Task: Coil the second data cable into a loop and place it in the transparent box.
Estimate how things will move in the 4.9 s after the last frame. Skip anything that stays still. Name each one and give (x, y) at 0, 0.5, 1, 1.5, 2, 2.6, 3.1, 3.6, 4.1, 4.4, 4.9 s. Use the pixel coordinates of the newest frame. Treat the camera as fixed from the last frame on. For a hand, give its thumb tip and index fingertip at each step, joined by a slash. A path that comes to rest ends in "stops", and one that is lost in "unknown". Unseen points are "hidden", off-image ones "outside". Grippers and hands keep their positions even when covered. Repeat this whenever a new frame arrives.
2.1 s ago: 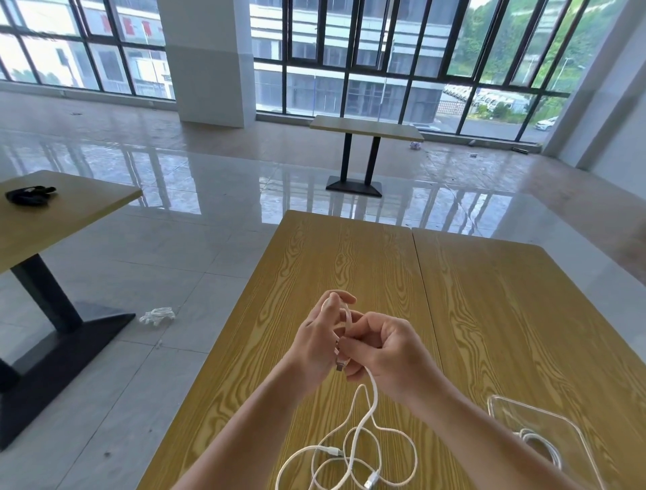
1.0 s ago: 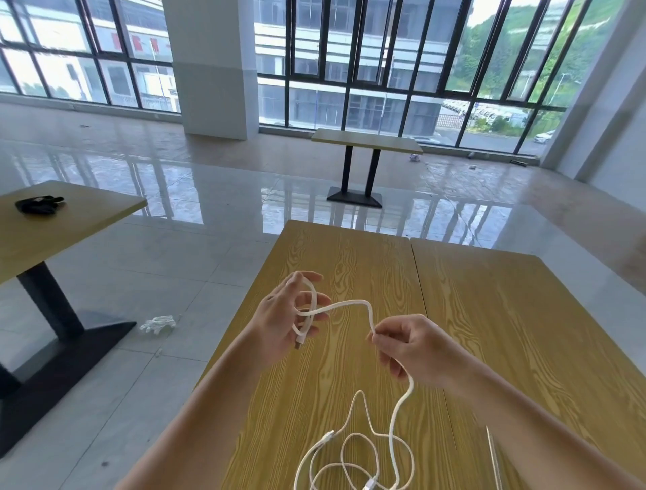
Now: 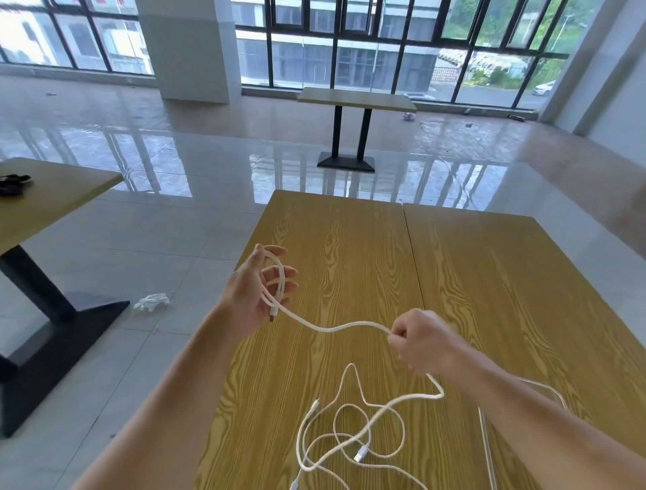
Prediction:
thick white data cable: (328, 329) (346, 363) (347, 365) (345, 338) (339, 332) (291, 291) (312, 318) (324, 320) (324, 324) (325, 319) (270, 283)
left hand: (260, 247)/(288, 255) (300, 283)/(327, 294) (334, 312)/(359, 320) (327, 292)/(351, 291) (334, 292)/(346, 294) (272, 237)/(290, 238) (309, 271)/(333, 272) (314, 278)/(338, 281) (316, 277)/(340, 290) (345, 281)/(345, 293) (249, 236)/(261, 245)
right hand: (393, 335)/(397, 354) (380, 301)/(367, 313) (384, 286)/(372, 289) (358, 326)/(347, 329) (346, 341)/(341, 349) (375, 378)/(369, 392) (375, 309)/(372, 320) (356, 312)/(336, 303) (343, 319)/(326, 308) (330, 327)/(331, 331) (347, 377)/(332, 389)

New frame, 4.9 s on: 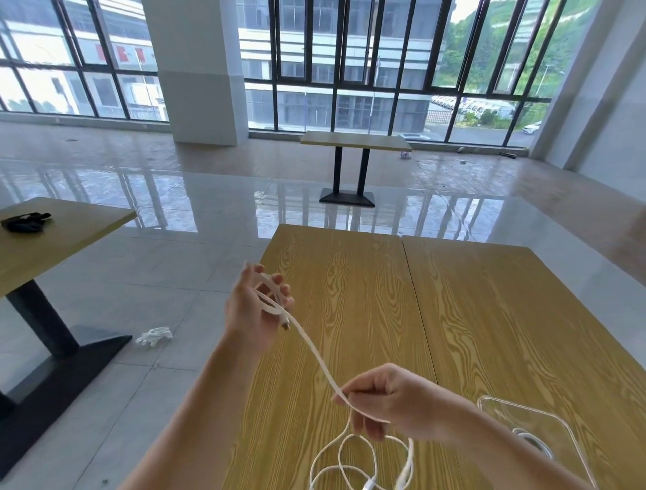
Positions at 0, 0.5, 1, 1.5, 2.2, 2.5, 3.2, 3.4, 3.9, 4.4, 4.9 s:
thick white data cable: (277, 306) (295, 307) (318, 336) (328, 336) (329, 340) (304, 326) (335, 336) (343, 342) (344, 346) (347, 347) (352, 357)
left hand: (258, 264)/(269, 272) (298, 266)/(314, 259) (323, 302)/(337, 299) (337, 307)/(347, 302) (345, 305)/(344, 309) (302, 291)/(305, 293) (334, 301)/(338, 305) (343, 308)/(346, 312) (343, 311)/(346, 317) (349, 311)/(357, 318) (358, 327)/(364, 330)
right hand: (348, 395)/(334, 407) (374, 363)/(376, 377) (373, 312)/(363, 314) (368, 324)/(351, 309) (336, 343)/(328, 342) (353, 384)/(329, 375) (396, 345)/(403, 339) (400, 337)/(409, 329) (387, 356)/(386, 344) (372, 373)/(371, 361) (357, 369)/(366, 350)

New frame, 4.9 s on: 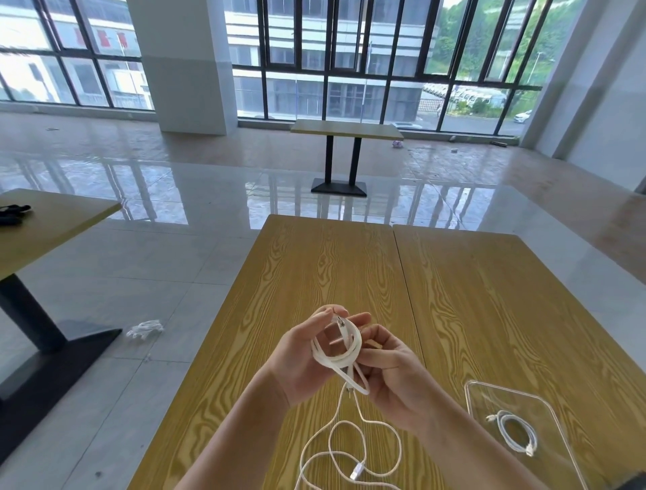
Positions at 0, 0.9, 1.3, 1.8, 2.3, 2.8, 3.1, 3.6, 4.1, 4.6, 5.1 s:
thick white data cable: (338, 346) (336, 360) (345, 373) (349, 372) (342, 345) (355, 343) (359, 348) (369, 358) (389, 380) (445, 413) (517, 436)
left hand: (345, 315)/(350, 319) (343, 330)/(353, 340) (357, 342)/(369, 351) (354, 331)/(370, 348) (330, 333)/(340, 348) (346, 322)/(363, 335) (343, 317)/(361, 330) (347, 335)/(362, 338) (378, 359)/(379, 357) (427, 392)/(426, 390) (502, 417)/(494, 404)
right hand: (343, 357)/(352, 338) (355, 338)/(352, 338) (372, 316)/(368, 323) (356, 333)/(361, 341) (382, 309)/(371, 330) (382, 328)/(374, 328) (376, 345)/(361, 333) (366, 339)/(363, 326) (394, 361)/(385, 349) (460, 413)/(458, 400) (530, 441)/(523, 432)

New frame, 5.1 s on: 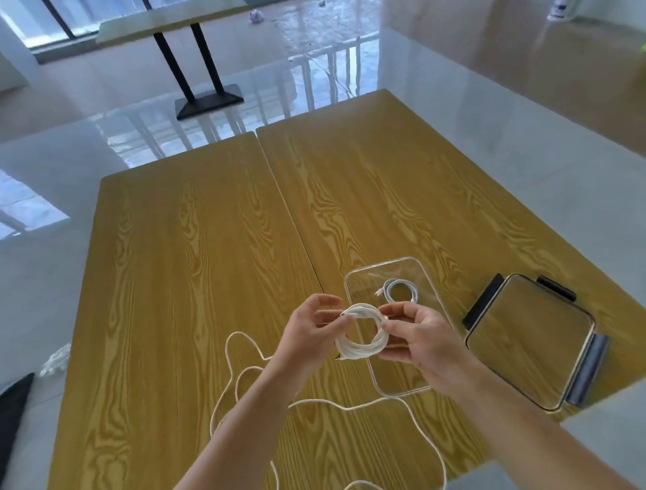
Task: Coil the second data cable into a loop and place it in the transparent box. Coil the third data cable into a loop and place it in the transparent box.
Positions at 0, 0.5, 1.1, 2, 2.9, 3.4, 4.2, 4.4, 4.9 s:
thick white data cable: (361, 330) (390, 312) (380, 313) (376, 309) (373, 309) stops
left hand: (352, 314)/(345, 303) (370, 335)/(371, 340) (394, 317)/(388, 311) (371, 291)/(374, 301) (357, 289)/(367, 306) (371, 303)/(381, 309) (196, 413)/(208, 408) (164, 450)/(176, 447) (207, 425)/(211, 421)
right hand: (380, 323)/(375, 316) (410, 311)/(410, 300) (392, 330)/(393, 313) (387, 316)/(383, 316) (403, 304)/(386, 317) (411, 302)/(396, 314) (341, 348)/(326, 356) (310, 375)/(298, 382) (272, 399)/(270, 402)

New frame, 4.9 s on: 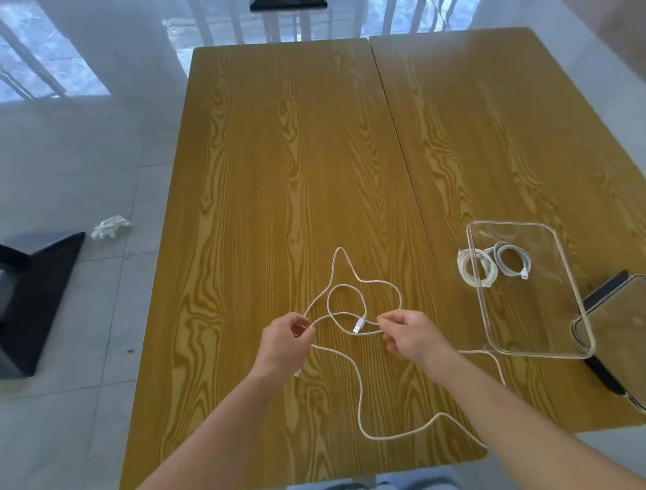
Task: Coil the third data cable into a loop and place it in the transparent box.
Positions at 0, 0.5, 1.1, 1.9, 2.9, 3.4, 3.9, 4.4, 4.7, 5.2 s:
thin white data cable: (353, 332) (350, 329) (347, 329) (339, 325) (299, 316) (277, 260) (260, 238) (232, 99) (221, 127) (214, 222)
left hand: (311, 325)/(312, 322) (329, 311)/(321, 306) (332, 322)/(327, 307) (308, 294)/(312, 290) (279, 169)/(269, 180) (217, 172)/(235, 158) (246, 173)/(309, 187) (133, 141)/(212, 146) (104, 117)/(179, 118) (136, 144)/(195, 144)
right hand: (382, 321)/(377, 323) (367, 320)/(364, 325) (365, 319)/(365, 319) (366, 277)/(358, 270) (298, 265)/(285, 257) (292, 285)/(278, 301) (263, 174)/(261, 197) (352, 79)/(317, 75) (281, 164)/(256, 157) (228, 251)/(217, 233)

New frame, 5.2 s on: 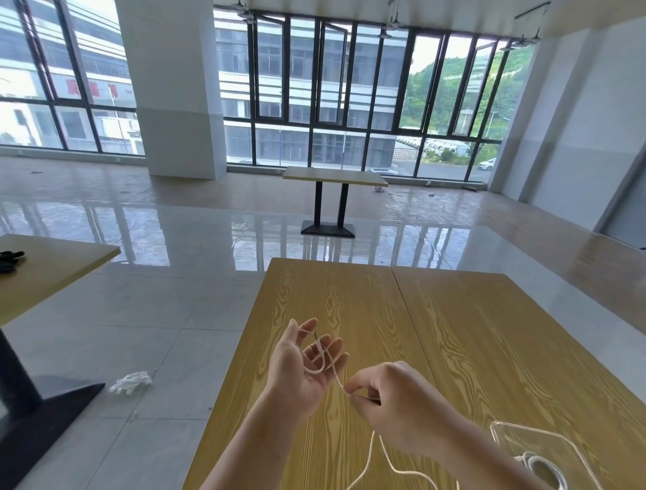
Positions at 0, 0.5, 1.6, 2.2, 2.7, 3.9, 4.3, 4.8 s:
thin white data cable: (333, 372) (306, 411) (339, 337) (307, 340) (311, 337) (308, 370) (329, 359) (336, 391)
left hand: (296, 323)/(322, 327) (248, 324)/(277, 336) (356, 344)/(358, 363) (288, 314)/(317, 325) (292, 310)/(317, 307) (286, 306)/(305, 316) (327, 316)/(362, 339) (344, 352)/(364, 374)
right hand: (350, 387)/(337, 378) (331, 424)/(320, 430) (361, 319)/(356, 331) (395, 317)/(390, 324) (374, 356)/(372, 369) (340, 347)/(329, 359) (361, 300)/(353, 313) (365, 315)/(357, 327)

